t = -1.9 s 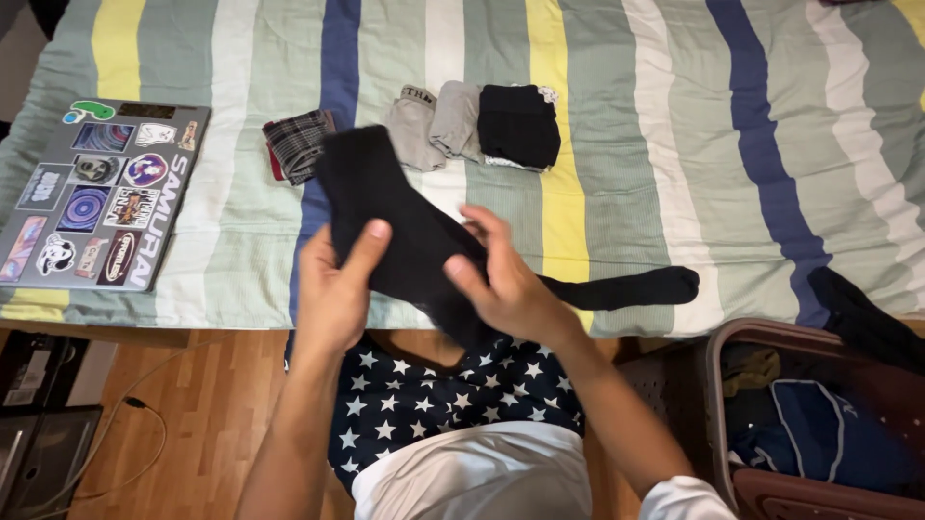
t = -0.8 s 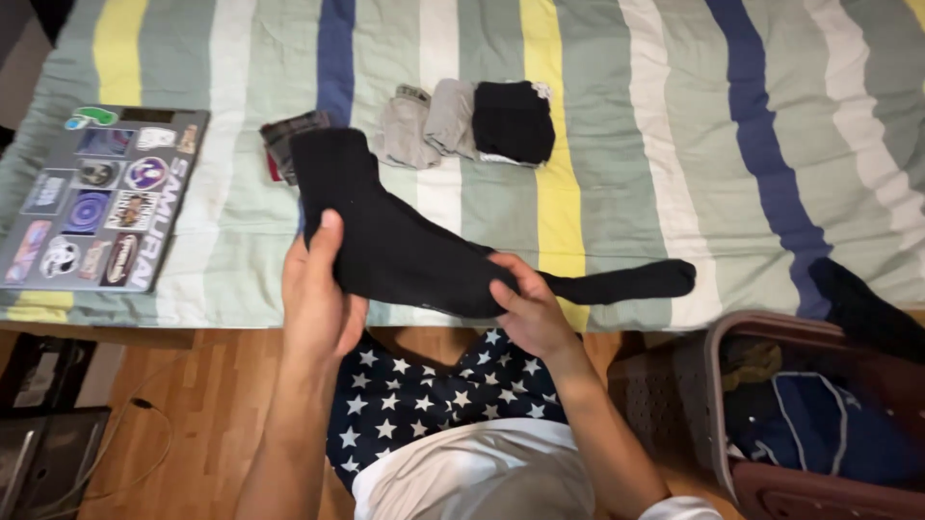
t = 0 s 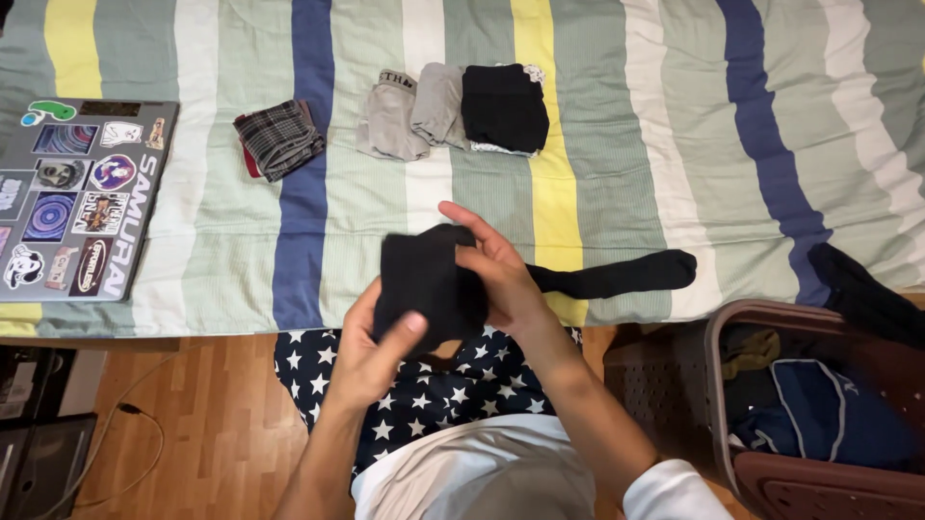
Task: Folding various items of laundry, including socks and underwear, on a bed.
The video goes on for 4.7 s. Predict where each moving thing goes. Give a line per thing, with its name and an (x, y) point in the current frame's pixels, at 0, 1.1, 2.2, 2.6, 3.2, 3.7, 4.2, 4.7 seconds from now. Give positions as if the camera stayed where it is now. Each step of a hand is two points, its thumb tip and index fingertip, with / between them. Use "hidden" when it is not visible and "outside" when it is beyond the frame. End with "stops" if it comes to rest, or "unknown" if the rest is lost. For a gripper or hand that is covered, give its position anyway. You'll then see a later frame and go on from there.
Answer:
black sock pair: (431, 286) (411, 276) (408, 279) (404, 275) (412, 258) (398, 227) (397, 228) (391, 233)
left hand: (420, 316)/(426, 288) (398, 371)/(415, 302) (398, 234)/(383, 196) (401, 249)/(403, 224) (399, 222)/(393, 210) (404, 246)/(390, 212) (419, 271)/(399, 189) (417, 267)/(385, 197)
right hand: (454, 254)/(445, 207) (414, 225)/(399, 181) (410, 243)/(410, 208) (421, 237)/(405, 200) (413, 250)/(410, 199) (411, 227)/(396, 184) (412, 233)/(430, 188) (405, 224)/(401, 226)

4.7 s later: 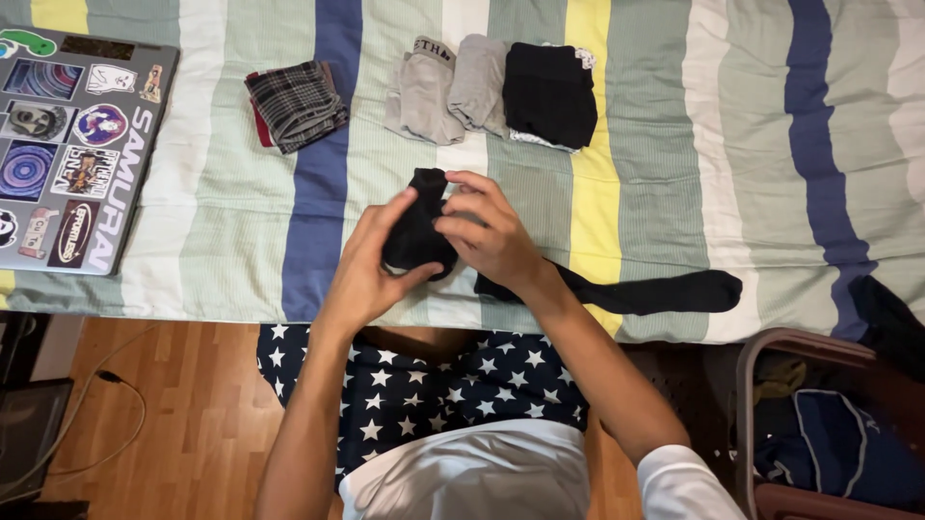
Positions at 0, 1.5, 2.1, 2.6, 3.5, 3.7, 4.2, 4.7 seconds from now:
black sock pair: (419, 231) (408, 230) (382, 228) (390, 233) (414, 245) (412, 234) (342, 261) (356, 281)
left hand: (442, 269)/(418, 191) (432, 270)/(415, 230) (416, 258)/(350, 176) (405, 258)/(379, 212) (448, 313)/(390, 184) (440, 256)/(386, 194) (339, 224)/(327, 232) (325, 230)/(352, 224)
right hand: (434, 222)/(432, 225) (430, 233)/(410, 232) (420, 233)/(409, 236) (402, 288)/(410, 183) (401, 277)/(403, 211) (411, 253)/(419, 218) (513, 155)/(449, 165) (693, 187)/(655, 172)

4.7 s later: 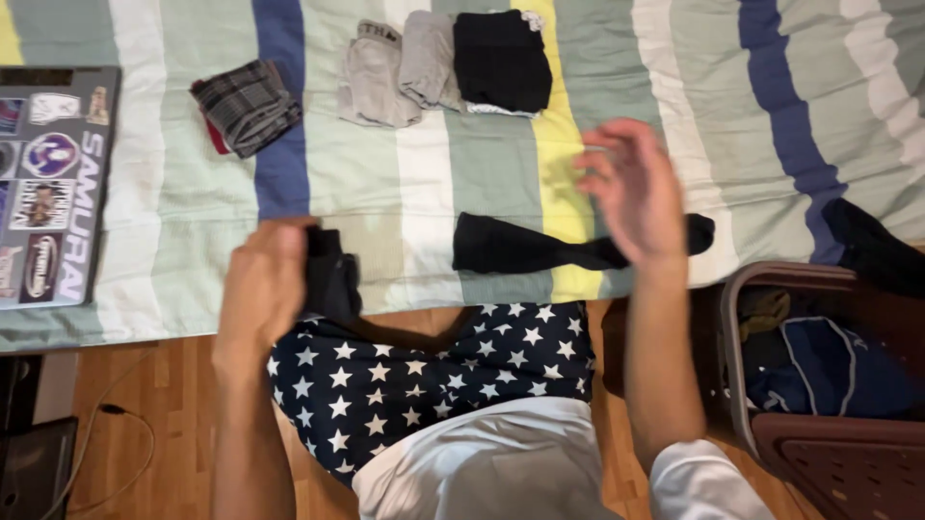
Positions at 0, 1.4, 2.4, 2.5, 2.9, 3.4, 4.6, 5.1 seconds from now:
long black sock: (575, 253) (575, 253) (575, 253) (575, 253) (575, 253) hidden (557, 243) (557, 269)
long black sock: (874, 250) outside (559, 250) (564, 252) (569, 265) (577, 250) (612, 236) (597, 257)
right hand: (651, 135)/(612, 125) (849, 241)/(864, 221) (629, 223)/(647, 189) (630, 225)/(651, 180) (622, 226)/(636, 208) (677, 239)/(691, 216) (592, 291)/(578, 286) (617, 272)/(612, 250)

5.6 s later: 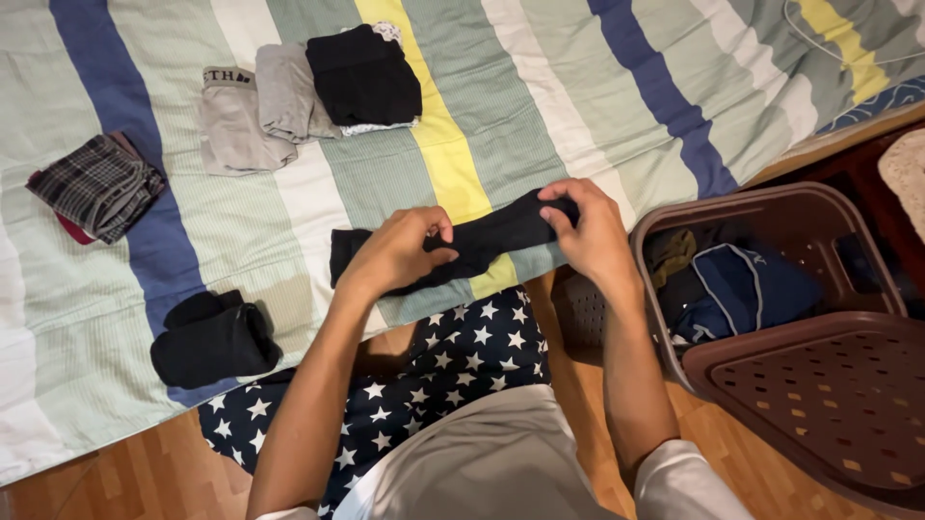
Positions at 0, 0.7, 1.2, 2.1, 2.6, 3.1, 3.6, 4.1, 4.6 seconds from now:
long black sock: (462, 257) (448, 246) (446, 249) (434, 241) (408, 267) (369, 183) (275, 69) (350, 248) (350, 245)
long black sock: (474, 243) (453, 237) (452, 242) (436, 235) (412, 263) (376, 176) (286, 65) (356, 247) (355, 245)
left hand: (453, 262)/(450, 238) (349, 264)/(343, 241) (378, 264)/(341, 261) (343, 239)/(319, 225) (422, 221)/(388, 201) (425, 248)/(400, 231) (284, 90)/(248, 55) (434, 338)/(417, 324) (422, 326)/(412, 309)
right hand: (542, 215)/(540, 198) (545, 209)/(549, 194) (540, 211)/(537, 196) (545, 215)/(538, 207) (408, 236)/(402, 189) (367, 59)/(381, 4) (316, 43)/outside (448, 324)/(430, 293) (431, 304)/(420, 290)

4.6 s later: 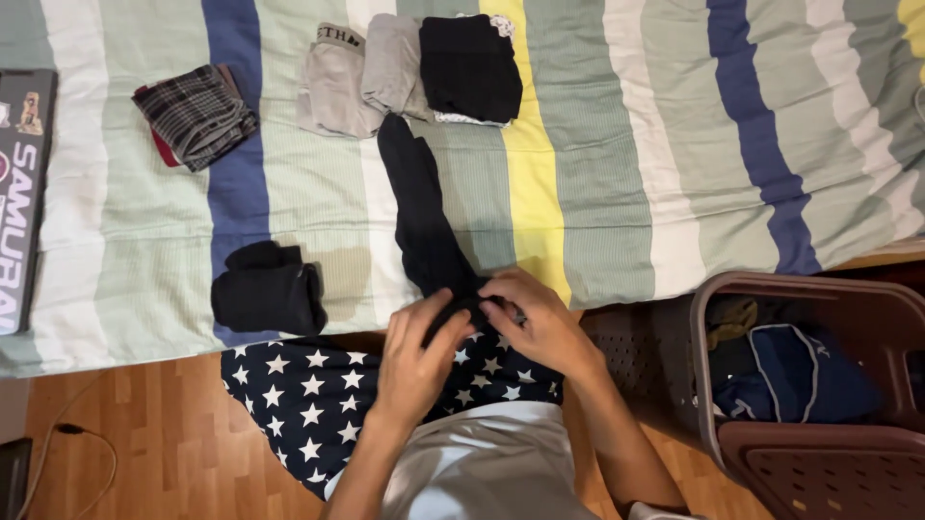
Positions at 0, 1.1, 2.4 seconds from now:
long black sock: (428, 231) (428, 198) (442, 171)
long black sock: (428, 231) (428, 198) (442, 171)
left hand: (472, 327)/(468, 308) (442, 288)/(424, 235) (425, 195)/(405, 173)
right hand: (486, 307)/(479, 290) (451, 245)/(446, 223) (457, 197)/(464, 170)

